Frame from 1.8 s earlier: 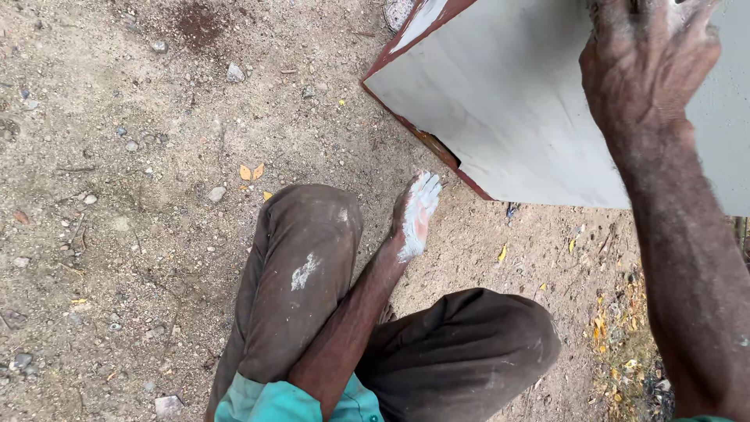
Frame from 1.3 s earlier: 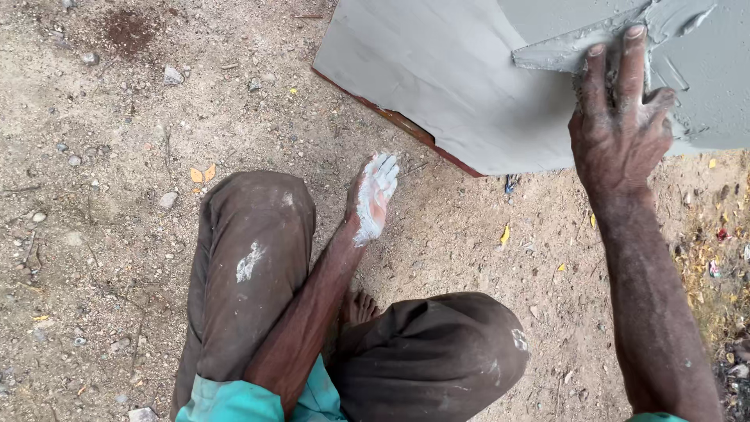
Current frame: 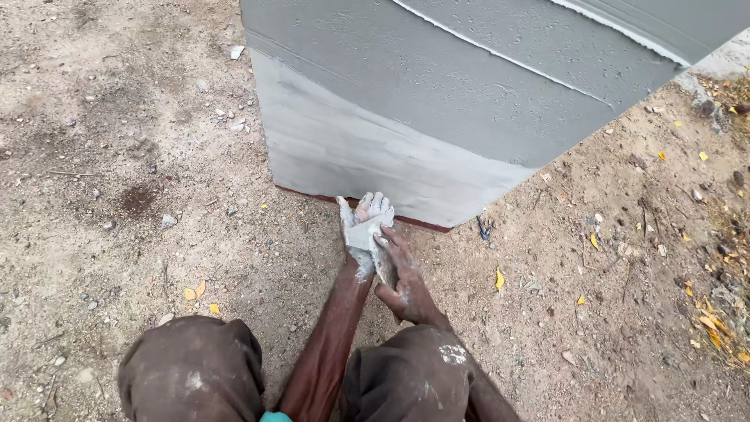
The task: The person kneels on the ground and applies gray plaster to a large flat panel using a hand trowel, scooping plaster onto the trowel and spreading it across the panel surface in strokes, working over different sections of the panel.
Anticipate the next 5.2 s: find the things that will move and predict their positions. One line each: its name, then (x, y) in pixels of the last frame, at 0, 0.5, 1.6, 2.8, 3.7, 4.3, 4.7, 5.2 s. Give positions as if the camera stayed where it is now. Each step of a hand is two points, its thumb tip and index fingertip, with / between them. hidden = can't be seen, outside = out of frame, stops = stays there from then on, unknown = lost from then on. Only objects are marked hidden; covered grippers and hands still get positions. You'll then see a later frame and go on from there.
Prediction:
T-shaped plaster trowel: (373, 244) (429, 213) outside (550, 38) (394, 250) (362, 273) (354, 114) hidden
left hand: (335, 199)/(374, 190) (311, 186)/(357, 179) (290, 186)/(340, 173) (281, 216)/(320, 205) (347, 200)/(402, 196) (315, 165)/(376, 181) (265, 214)/(303, 205) (306, 220)/(341, 214)
right hand: (383, 290)/(378, 238) (431, 239)/(427, 213) outside (602, 92)/(591, 32) (405, 298)/(404, 245) (377, 303)/(369, 263) (381, 159)/(363, 107) (385, 88)/(373, 77)

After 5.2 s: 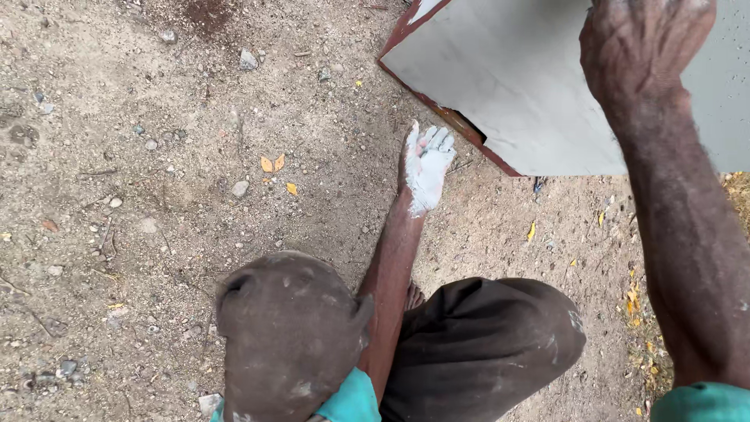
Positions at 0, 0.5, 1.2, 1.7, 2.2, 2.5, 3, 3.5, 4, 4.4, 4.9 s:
T-shaped plaster trowel: hidden hidden (631, 146) (600, 175) (522, 208) (590, 173) (480, 158) (518, 178) (485, 32) outside (508, 145)
left hand: (411, 123)/(434, 124) (399, 126)/(420, 132) (368, 111)/(388, 119) (446, 126)/(462, 134) (551, 137)/(540, 150) (494, 30)/(509, 49) (405, 72)/(475, 52) (398, 97)/(474, 94) (327, 96)/(385, 77) (337, 90)/(397, 68) (394, 78)/(474, 70)
right hand: (624, 13)/outside (603, 49)/(596, 18) (614, 175)/(632, 151) (562, 196)/(604, 175) (549, 230)/(516, 198) (582, 210)/(577, 157) (476, 200)/(487, 148) (528, 206)/(513, 169) (515, 94)/(494, 41) (658, 4)/outside (542, 178)/(516, 144)

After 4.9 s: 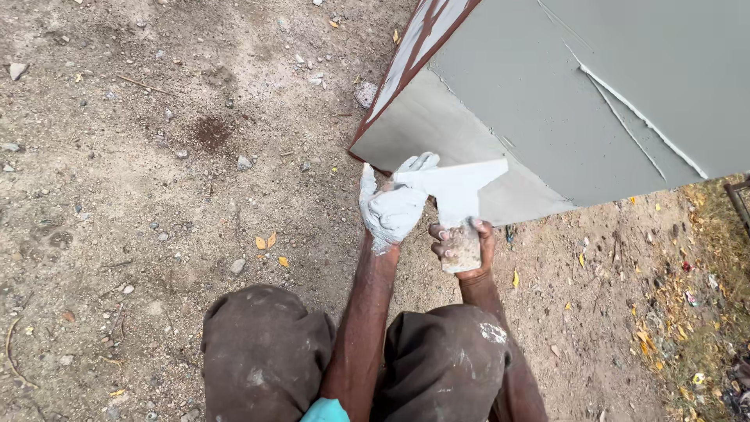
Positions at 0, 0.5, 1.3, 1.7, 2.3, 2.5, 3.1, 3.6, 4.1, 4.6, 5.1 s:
T-shaped plaster trowel: (457, 199) (545, 81) (488, 40) (532, 72) (656, 181) (686, 218) (417, 253) (421, 248) (439, 211) (456, 176) (471, 145)
left hand: (358, 162)/(417, 148) (341, 174)/(389, 165) (354, 179)/(397, 168) (337, 184)/(375, 175) (342, 188)/(373, 188) (413, 195)/(441, 206) (407, 196)/(407, 181) (369, 152)/(384, 156) (339, 204)/(354, 215) (355, 216)/(380, 216) (327, 212)/(351, 213)
right hand: (491, 221)/(464, 198) (548, 140)/(572, 83) (530, 65)/(519, 30) (570, 107)/(557, 62) (669, 231)/(674, 197) (667, 257)/(677, 221) (425, 280)/(420, 240) (431, 271)/(419, 240) (481, 128)/(479, 129) (478, 119)/(478, 122) (500, 170)/(490, 145)

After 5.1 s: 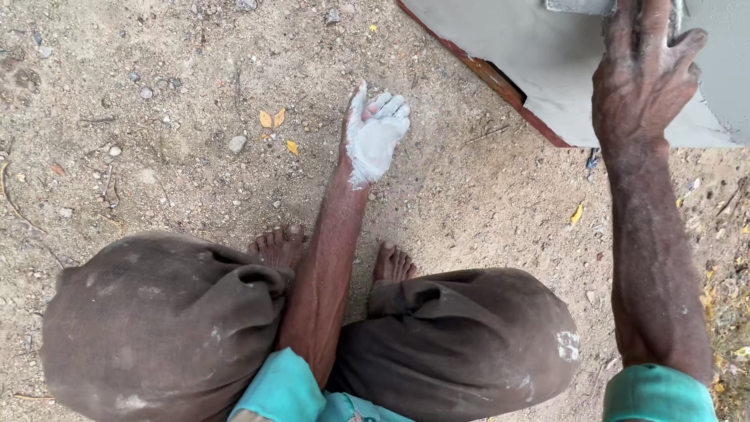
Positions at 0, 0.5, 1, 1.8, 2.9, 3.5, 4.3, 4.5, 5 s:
T-shaped plaster trowel: (600, 6) (658, 121) (639, 149) (557, 154) hidden (577, 76) (614, 148) (584, 164) (445, 153)
left hand: (359, 89)/(392, 95) (344, 80)/(372, 97) (420, 92)/(444, 106) (470, 55)/(467, 66) (389, 112)/(419, 112) (367, 117)/(384, 122) (405, 116)/(412, 124) (450, 117)/(450, 127) (379, 56)/(461, 42)
right hand: (630, 60)/(634, 9) (659, 165)/(676, 127) (605, 173)/(651, 148) (590, 202)/(549, 151) (548, 7)/outside (597, 121)/(603, 78) (584, 164)/(626, 149) (549, 198)/(604, 163) (436, 205)/(452, 143)

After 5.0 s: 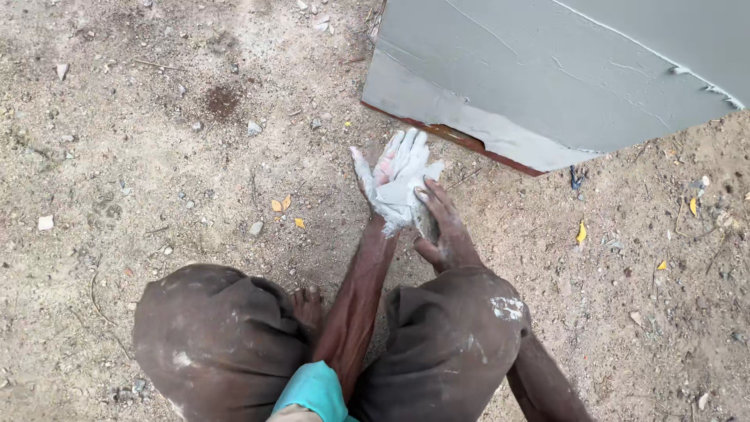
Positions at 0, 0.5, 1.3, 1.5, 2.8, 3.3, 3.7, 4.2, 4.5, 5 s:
T-shaped plaster trowel: (415, 199) (467, 186) (417, 56) hidden hidden hidden hidden outside (579, 190) (444, 227)
left hand: (346, 142)/(407, 118) (339, 147)/(403, 125) (303, 168)/(344, 146) (322, 150)/(365, 127) (326, 165)/(370, 147) (330, 167)/(372, 151) (328, 174)/(364, 163) (383, 167)/(416, 171) (452, 156)/(496, 177) (359, 132)/(414, 126)
right hand: (420, 243)/(418, 190) (488, 197)/(462, 178) (449, 60)/(419, 58) outside outside (528, 0)/(532, 7) (618, 82)/(603, 38) outside (578, 234)/(585, 185) (444, 250)/(448, 215)

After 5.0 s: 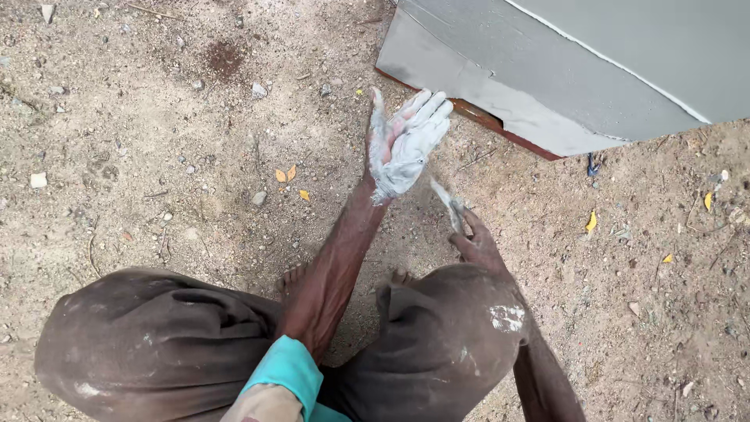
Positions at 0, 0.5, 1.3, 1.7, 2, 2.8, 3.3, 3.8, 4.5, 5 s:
T-shaped plaster trowel: (452, 209) (429, 210) hidden hidden hidden (576, 146) (588, 179) (425, 186) (486, 196) hidden
left hand: (372, 102)/(431, 99) (457, 122)/(461, 130) (348, 159)/(375, 153) (365, 167)/(389, 168) (350, 164)/(371, 163) (333, 154)/(343, 158) (408, 153)/(418, 158) (391, 129)/(442, 121) (339, 124)/(403, 116) (323, 136)/(374, 122)
right hand: (451, 232)/(458, 196) (468, 215)/(425, 214) unknown

